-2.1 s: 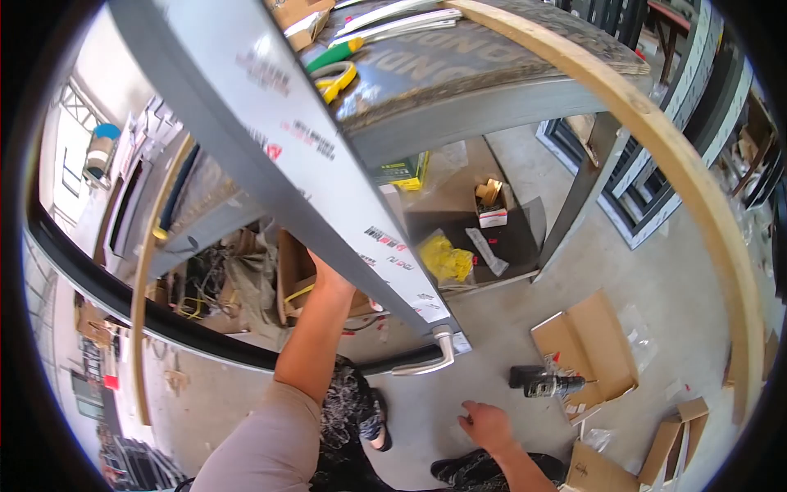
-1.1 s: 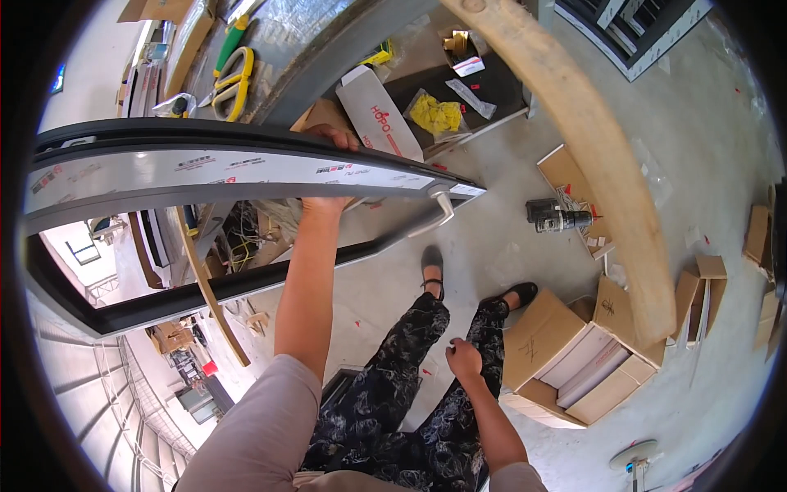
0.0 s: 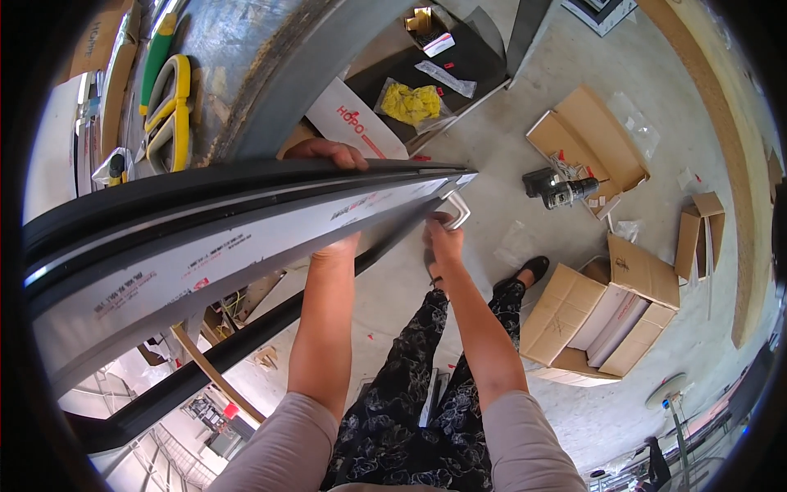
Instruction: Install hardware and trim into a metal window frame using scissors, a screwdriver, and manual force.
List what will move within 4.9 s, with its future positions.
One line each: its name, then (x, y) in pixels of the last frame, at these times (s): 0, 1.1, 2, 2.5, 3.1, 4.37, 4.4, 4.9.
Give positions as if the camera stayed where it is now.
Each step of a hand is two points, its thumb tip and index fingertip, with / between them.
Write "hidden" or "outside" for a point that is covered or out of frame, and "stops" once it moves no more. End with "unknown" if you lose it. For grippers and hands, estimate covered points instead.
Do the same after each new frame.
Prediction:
yellow-handled scissors: (164, 121) (164, 121) (164, 121) (164, 121) (167, 145) hidden hidden hidden
right hand: (430, 220)/(429, 219) (528, 286)/(527, 285) (496, 300)/(492, 300) (401, 351)/(396, 334) (183, 142)/(179, 132) unknown

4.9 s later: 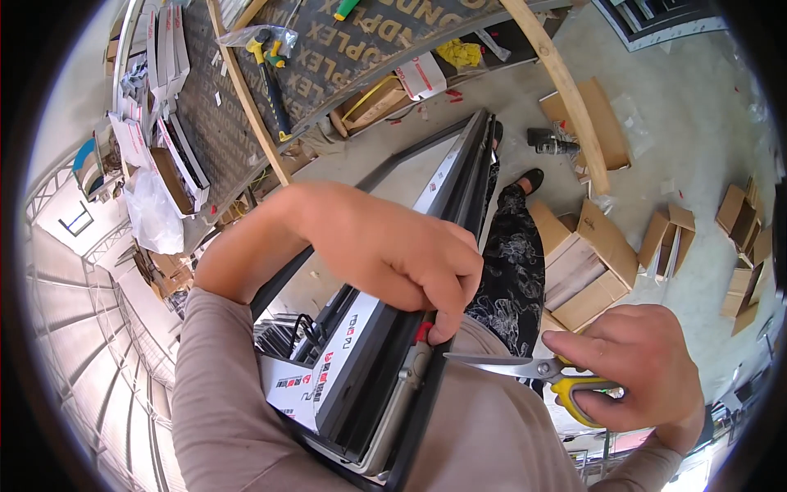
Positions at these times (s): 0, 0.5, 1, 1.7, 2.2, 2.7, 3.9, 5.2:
dark metal window frame: (387, 320) (382, 296) (376, 284) (390, 281) (394, 286) (390, 289) (369, 291) (385, 312)
yellow-handled scissors: (547, 371) (525, 350) (505, 368) (509, 357) (513, 359) (529, 345) (518, 339) (582, 271)
small red plastic clip: (423, 332) (414, 318) (407, 316) (416, 319) (421, 321) (421, 320) (406, 318) hidden
left hand: (431, 309)/(432, 333) (431, 290)/(426, 323) (427, 280)/(427, 314) (436, 286)/(430, 319) (436, 287)/(433, 322) (435, 283)/(435, 319) (419, 311)/(423, 304) (474, 293)/(458, 284)
right hand: (577, 397)/(562, 347) (583, 389)/(555, 331) (548, 412)/(545, 360) (550, 396)/(573, 365) (560, 393)/(549, 351) (562, 366)/(544, 327) (502, 360)/(509, 318) (558, 281)/(573, 245)

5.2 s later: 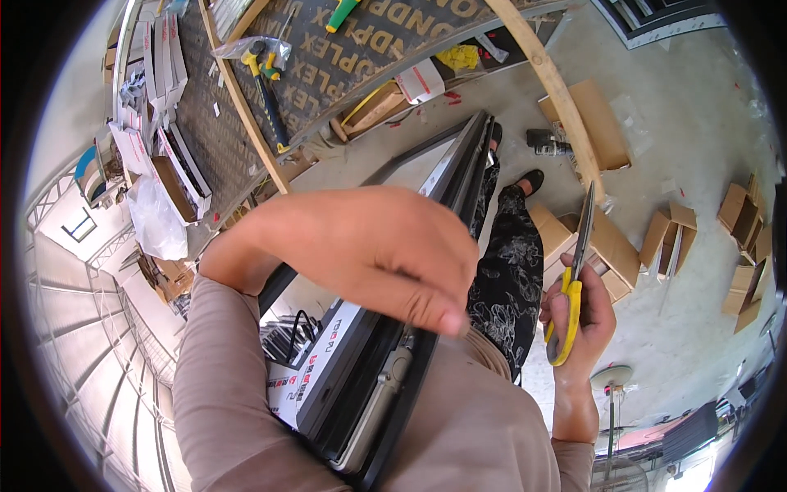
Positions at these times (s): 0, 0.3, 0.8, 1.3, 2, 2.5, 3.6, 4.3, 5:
dark metal window frame: (375, 332) (359, 346) (393, 178) (397, 141) (404, 165) (461, 213) (456, 256) (436, 274) (455, 238)
yellow-handled scissors: (572, 285) (565, 271) (402, 73) (340, 30) (360, 27) stops
left hand: (456, 317)/(444, 305) (404, 354)/(416, 333) (324, 325)/(370, 295) (277, 269)/(337, 241) (308, 253)/(339, 258) (326, 382)/(378, 316) (320, 309)/(377, 295) (335, 290)/(390, 271) (307, 364)/(375, 323)
right hand: (549, 294)/(565, 257) (540, 281)/(564, 245) (433, 104)/(425, 66) (346, 46)/(349, 32) (519, 199)/(519, 191) (506, 226)/(505, 223) (520, 212)/(519, 209) (487, 217)/(486, 210) (485, 203)/(484, 201)

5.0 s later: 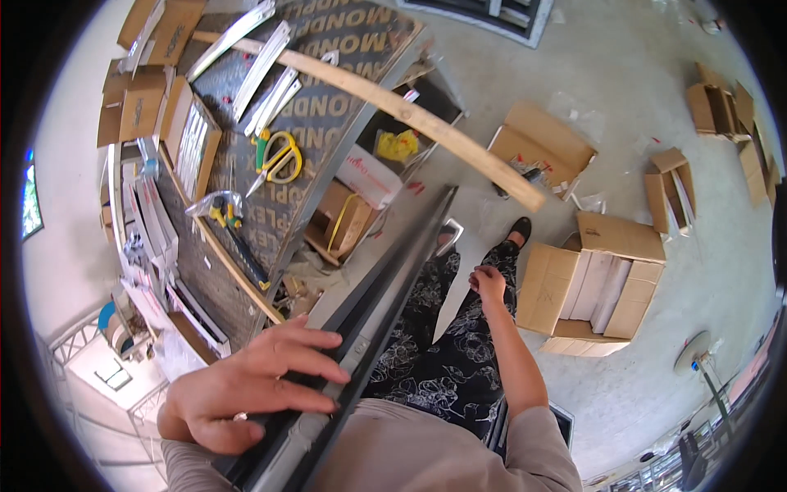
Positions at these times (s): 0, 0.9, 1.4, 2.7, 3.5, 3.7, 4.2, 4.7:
dark metal window frame: (375, 314) (372, 299) (363, 293) (380, 290) (379, 228) (349, 254) (354, 328) (310, 433)
left hand: (261, 440)/(328, 407) (246, 404)/(304, 404) (224, 396)/(291, 392) (235, 363)/(288, 405) (242, 353)/(300, 356) (240, 381)/(293, 378) (295, 395)/(325, 402) (260, 400)/(253, 356)
right hand: (476, 271)/(475, 269) (452, 230)/(450, 235) (450, 233)/(448, 235) (460, 233)/(445, 236) (486, 232)/(484, 236) (504, 253)/(502, 253) (516, 271)/(513, 266) (396, 353)/(370, 313)

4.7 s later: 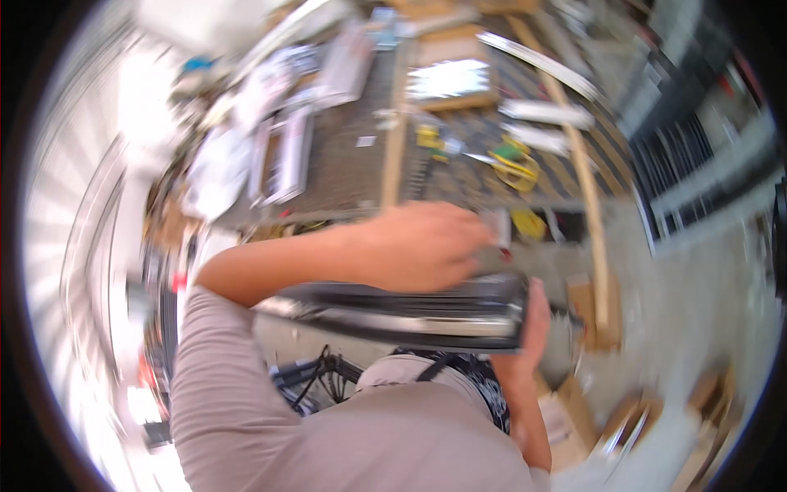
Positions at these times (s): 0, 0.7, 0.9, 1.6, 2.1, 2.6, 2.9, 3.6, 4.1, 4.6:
dark metal window frame: (406, 314) (433, 264) (436, 249) (448, 279) (450, 216) (450, 183) (451, 183) (444, 187) (428, 189) (428, 191)
left hand: (460, 265)/(483, 242) (254, 284)/(255, 265) (262, 272)/(266, 249) (260, 247)/(267, 250) (276, 174)/(278, 191) (299, 121)/(303, 137) (295, 122)/(298, 141) (291, 119)/(294, 134) (274, 121)/(281, 139) (273, 126)/(280, 145)
right hand: (491, 319)/(531, 285) (527, 289)/(557, 261) (534, 274)/(571, 248) (529, 290)/(562, 267) (510, 230)/(556, 214) (512, 170)/(551, 159) (512, 169)/(547, 159) (504, 170)/(544, 160) (580, 336)/(584, 338) (540, 285)/(544, 281)

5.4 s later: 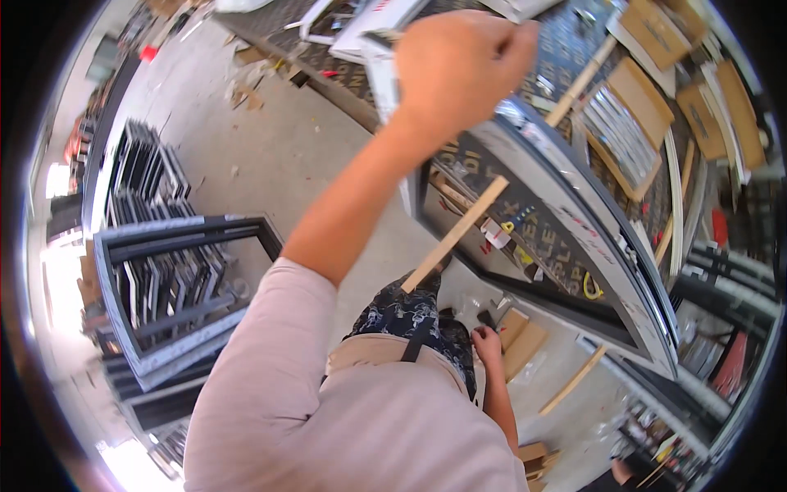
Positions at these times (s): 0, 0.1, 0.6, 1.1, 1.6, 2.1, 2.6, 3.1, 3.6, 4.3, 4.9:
green tape roll: hidden hidden (299, 340) (299, 340) (299, 340) (299, 340) (317, 354) (218, 418) (189, 410) (279, 393) (232, 301)
left hand: (545, 39)/(507, 49) (497, 35)/(483, 19) (429, 359)/(422, 355) (367, 363)/(369, 362) (341, 380)/(342, 379) (345, 375)/(352, 382) (336, 370)/(346, 377) (299, 385)/(304, 385) (214, 394)/(204, 384) (300, 356)/(310, 347) (248, 285)/(249, 285)
right hand: (473, 332)/(475, 332) (481, 327)/(482, 328) (497, 343)/(498, 344) (463, 311)/(465, 312) (312, 350)/(318, 348) (311, 328)/(314, 327) (330, 346)/(329, 335) (229, 389)/(235, 398) (217, 372)/(220, 376) (330, 340)/(303, 326) (310, 268)/(281, 258)

